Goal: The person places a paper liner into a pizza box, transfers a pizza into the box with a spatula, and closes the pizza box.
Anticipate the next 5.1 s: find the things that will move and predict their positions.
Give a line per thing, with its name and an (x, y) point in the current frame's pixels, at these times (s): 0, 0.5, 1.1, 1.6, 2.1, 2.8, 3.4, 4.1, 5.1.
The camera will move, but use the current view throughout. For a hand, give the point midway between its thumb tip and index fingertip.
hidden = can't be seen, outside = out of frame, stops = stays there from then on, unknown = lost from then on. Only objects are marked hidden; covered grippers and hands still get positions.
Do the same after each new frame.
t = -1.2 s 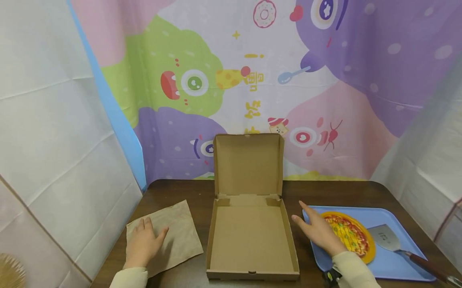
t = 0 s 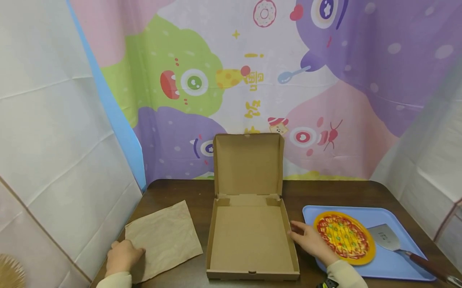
brown paper liner: (164, 239) (163, 240) (163, 242) (163, 245) (161, 240) (160, 225) (182, 207) (221, 205) (248, 227)
left hand: (141, 245) (137, 245) (130, 249) (131, 247) (130, 242) (131, 228) (151, 211) (185, 203) (214, 215)

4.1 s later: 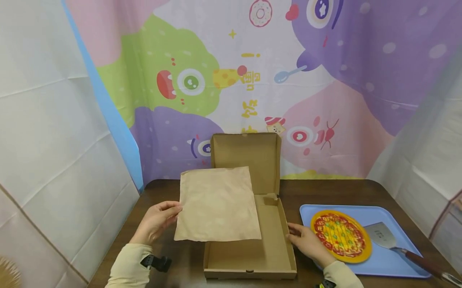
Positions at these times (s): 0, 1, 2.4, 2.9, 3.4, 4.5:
brown paper liner: (217, 205) (245, 227) (250, 235) stops
left hand: (182, 203) (211, 215) (215, 224) (217, 225) (219, 226) (233, 208)
right hand: (281, 226) (281, 226) (280, 226) (281, 227) (280, 226) (288, 219)

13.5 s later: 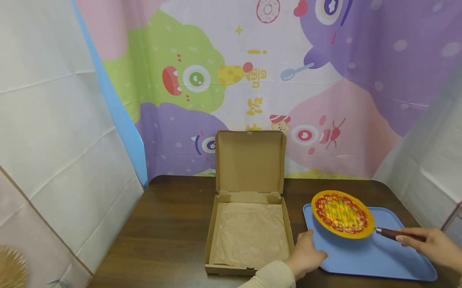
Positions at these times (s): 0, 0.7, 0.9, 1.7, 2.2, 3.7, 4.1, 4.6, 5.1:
toy pizza: (342, 214) (323, 202) (314, 201) (274, 204) (258, 214) (249, 231) stops
metal spatula with wooden handle: (379, 230) (359, 216) (350, 213) (306, 210) (290, 216) (280, 230) (280, 230) (280, 227) (280, 225)
left hand: (312, 235) (262, 207) (244, 204) (206, 216) (208, 224) stops
right hand: (387, 230) (365, 215) (356, 212) (312, 206) (295, 212) (283, 226) (284, 226) (285, 224) (287, 223)

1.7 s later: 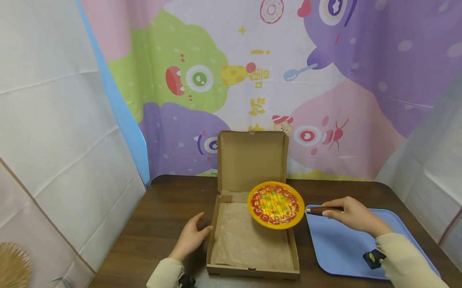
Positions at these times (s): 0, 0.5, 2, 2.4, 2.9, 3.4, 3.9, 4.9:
toy pizza: (276, 205) (260, 215) (251, 231) stops
metal spatula with wooden handle: (308, 210) (292, 217) (282, 231) (281, 231) (282, 228) (282, 226) (281, 221) (282, 214)
left hand: (208, 215) (210, 224) stops
right hand: (314, 207) (297, 213) (285, 227) (286, 226) (287, 225) (289, 223) (291, 220) (292, 213)

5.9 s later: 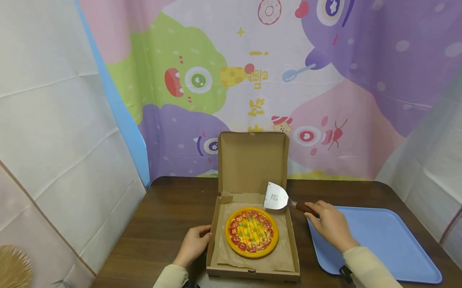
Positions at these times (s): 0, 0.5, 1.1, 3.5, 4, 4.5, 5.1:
metal spatula with wooden handle: (289, 202) (295, 204) (325, 203) hidden (393, 246) stops
left hand: (212, 226) (212, 226) (212, 226) (212, 226) (212, 226) (212, 225) (210, 207)
right hand: (298, 206) (306, 205) (338, 206) unknown

